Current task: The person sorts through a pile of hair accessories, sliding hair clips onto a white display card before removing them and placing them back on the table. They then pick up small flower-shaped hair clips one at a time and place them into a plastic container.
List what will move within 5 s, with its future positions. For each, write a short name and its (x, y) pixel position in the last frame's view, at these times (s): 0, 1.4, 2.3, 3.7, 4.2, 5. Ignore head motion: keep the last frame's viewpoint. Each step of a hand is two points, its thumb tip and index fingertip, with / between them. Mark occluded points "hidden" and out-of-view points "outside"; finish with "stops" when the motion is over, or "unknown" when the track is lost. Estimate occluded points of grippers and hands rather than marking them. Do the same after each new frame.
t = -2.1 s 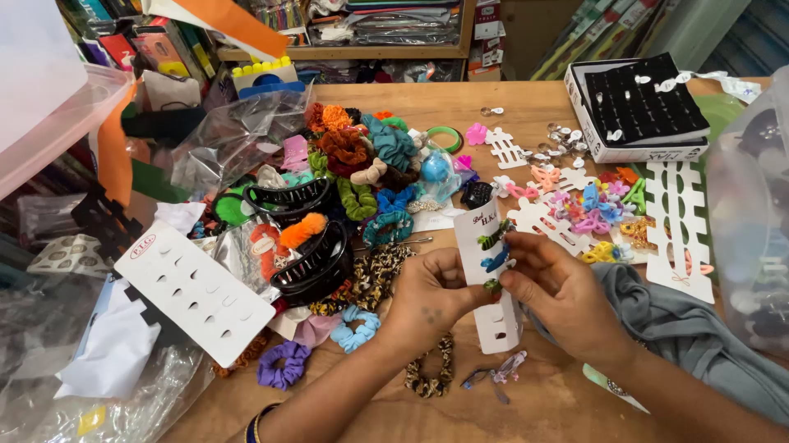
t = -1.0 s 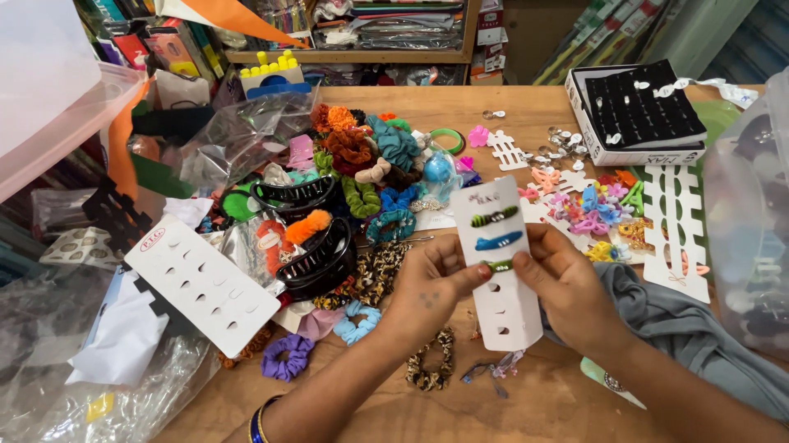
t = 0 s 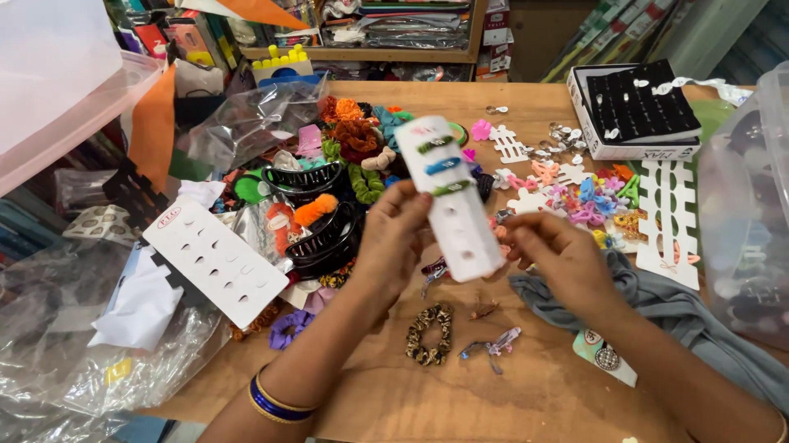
white display card with hair clips: (450, 199) (476, 241) (491, 242) (493, 245) (487, 238) (467, 223)
red snap hair clip: hidden (499, 272) (527, 322) stops
left hand: (426, 198)/(432, 189) (462, 247)/(459, 201) (486, 261)/(487, 234) (480, 247)/(485, 226) (475, 241)/(480, 222) (457, 230)/(460, 214)
right hand: (520, 232)/(506, 225) (521, 251)/(505, 239) (505, 256)/(506, 234) (498, 265)/(488, 255) (508, 258)/(499, 265) (512, 310)/(511, 293)

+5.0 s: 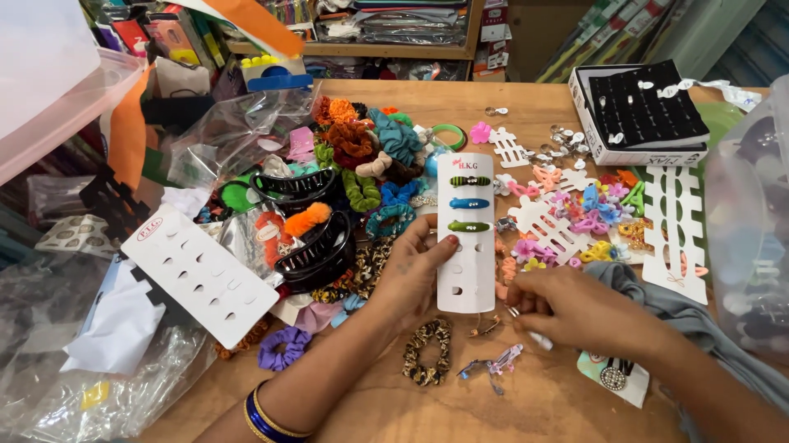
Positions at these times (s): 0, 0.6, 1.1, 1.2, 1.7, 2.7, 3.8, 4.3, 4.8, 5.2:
white display card with hair clips: (466, 233) (479, 242) (477, 241) (469, 237) (474, 242) (472, 239) (476, 242) (483, 243) stops
red snap hair clip: (530, 330) (514, 261) (512, 259) (506, 253) (506, 255) (508, 258) (494, 256) (501, 257) stops
left hand: (455, 240)/(458, 223) (467, 246)/(467, 231) (465, 246)/(469, 229) (458, 244)/(458, 227) (463, 248)/(469, 229) (461, 247)/(471, 227) (461, 247)/(483, 238) (466, 263)/(484, 248) (470, 264)/(482, 252) (469, 271)/(486, 251)
right hand: (515, 324)/(513, 305) (518, 274)/(513, 260) (516, 274)/(513, 246) (521, 272)/(513, 245) (522, 265)/(511, 247) (513, 269)/(512, 250) (506, 271)/(498, 253) (515, 266)/(508, 248) stops

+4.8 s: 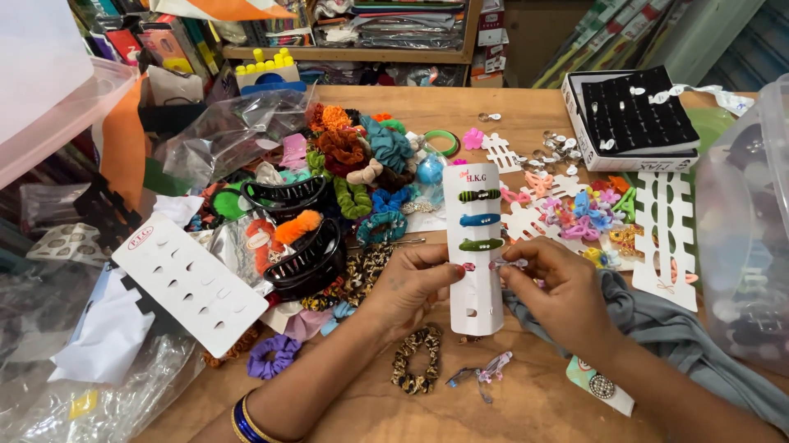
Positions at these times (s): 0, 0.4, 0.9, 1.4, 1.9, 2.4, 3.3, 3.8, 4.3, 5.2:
left hand: (463, 270)/(475, 258) (461, 277)/(478, 257) (473, 273)/(481, 259) (471, 272)/(471, 260) (478, 274)/(482, 269) (476, 278)/(481, 277) (479, 275)/(480, 276) (482, 274)/(482, 256) (476, 272)/(481, 263) (481, 280)/(485, 255)
right hand: (507, 274)/(506, 256) (507, 277)/(501, 260) (510, 279)/(510, 262) (505, 281)/(500, 253) (507, 271)/(507, 251) (500, 274)/(504, 237) (501, 266)/(509, 233) (514, 258)/(516, 238) (514, 259)/(509, 249) (506, 269)/(496, 268)

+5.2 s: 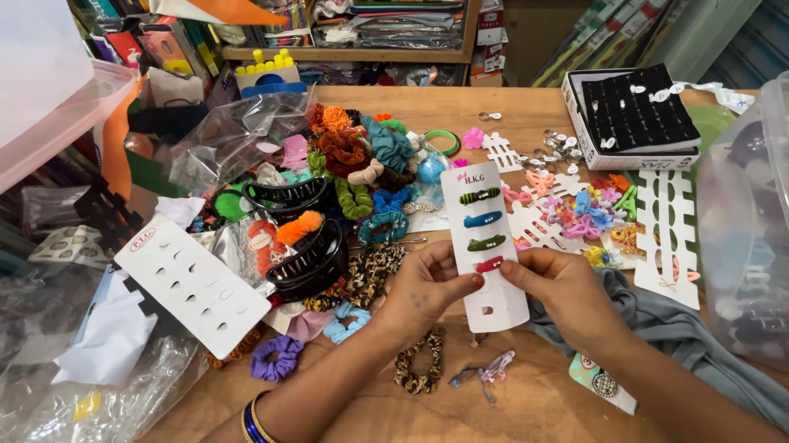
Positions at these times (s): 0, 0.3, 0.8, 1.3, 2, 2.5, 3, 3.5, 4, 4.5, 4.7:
red snap hair clip: (489, 265) (487, 268) (487, 278) (492, 263) (497, 262) (508, 262) (504, 265) (485, 266) (484, 270) (489, 274) (491, 274)
left hand: (481, 281)/(484, 256) (480, 278)/(484, 253) (476, 280)/(486, 258) (464, 263)/(471, 246) (471, 267)/(478, 241) (466, 263)/(477, 244) (465, 263)/(474, 247) (462, 257)/(472, 242) (462, 260)/(471, 240) (486, 276)/(482, 253) (487, 282)/(479, 249)
right hand: (505, 270)/(495, 269) (492, 286)/(493, 260) (490, 289)/(494, 267) (498, 283)/(508, 254) (515, 260)/(502, 253) (512, 268)/(494, 257) (510, 269)/(492, 251) (516, 261)/(493, 248) (506, 269)/(494, 257) (513, 268)/(499, 260) (514, 265)/(503, 261)

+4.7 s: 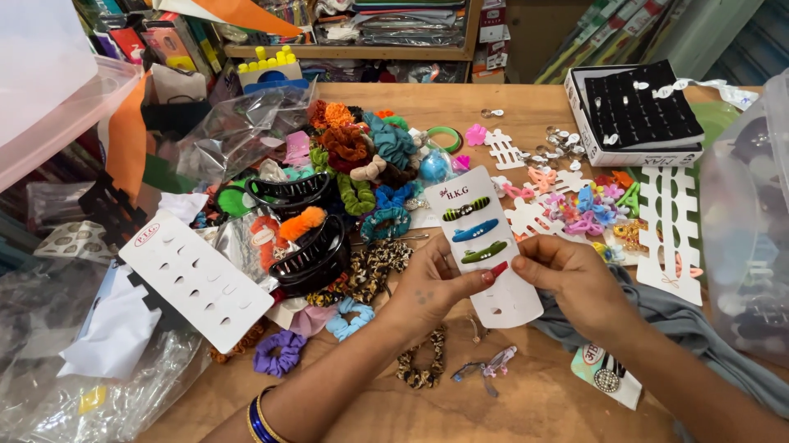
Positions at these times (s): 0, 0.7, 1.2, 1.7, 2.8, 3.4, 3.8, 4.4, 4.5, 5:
white display card with hair clips: (483, 249) (484, 248) (489, 250) (488, 246) (484, 253) (490, 253) (493, 252) (455, 209) (431, 193) (414, 187)
red snap hair clip: (494, 271) (496, 270) (499, 269) (499, 270) (489, 261) (493, 271) (490, 276) (452, 232) (431, 210) (411, 193)
left hand: (491, 279)/(483, 246) (495, 282)/(489, 249) (491, 276)/(488, 247) (491, 281)/(491, 245) (475, 264)/(489, 249) (478, 268)/(484, 261) (482, 275)/(486, 268) (430, 221)/(437, 216) (407, 213)/(413, 211) (389, 196)/(395, 188)
right hand: (518, 262)/(507, 258) (516, 260)/(516, 258) (522, 254)/(497, 250) (523, 255)/(508, 258) (509, 267)/(503, 250) (509, 275)/(503, 267) (508, 275)/(504, 270) (521, 257)/(517, 253) (509, 290)/(506, 286) (492, 307)/(483, 296)

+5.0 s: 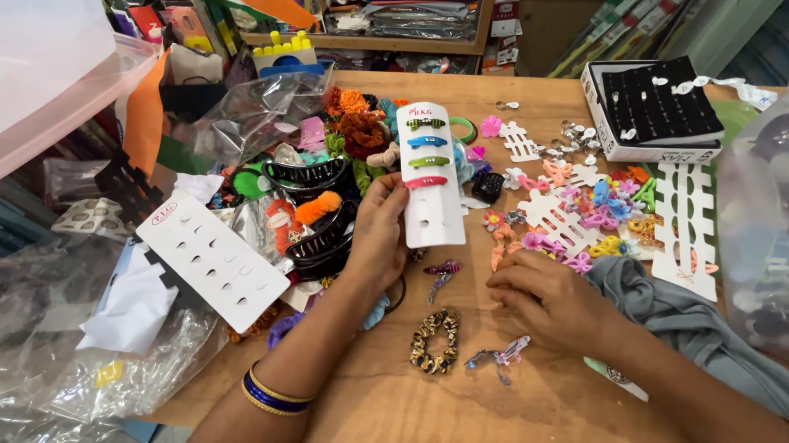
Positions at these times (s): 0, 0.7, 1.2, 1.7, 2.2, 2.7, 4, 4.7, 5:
white display card with hair clips: (430, 176) (455, 192) (463, 201) (470, 209) (482, 218) (483, 218) (497, 226) (488, 229) (489, 230)
red snap hair clip: (427, 182) (452, 201) (461, 212) (470, 224) (483, 236) (484, 239) (496, 244) (489, 254) (489, 255)
pink snap hair clip: (513, 349) (513, 349) (541, 288) (549, 268) (513, 263) (520, 262) (511, 270) stops
left hand: (404, 184)/(410, 176) (431, 206)/(434, 188) (442, 215)/(449, 209) (452, 226)/(458, 216) (464, 237)/(470, 225) (466, 237)/(471, 225) (486, 274)/(481, 230) (492, 283)/(498, 248) (491, 283)/(500, 254)
right hand: (505, 297)/(495, 286) (525, 372)/(503, 339) (535, 263)/(522, 271) (543, 253)/(538, 249) (526, 266)/(509, 260) (527, 262)/(518, 258) (518, 269)/(509, 270) stops

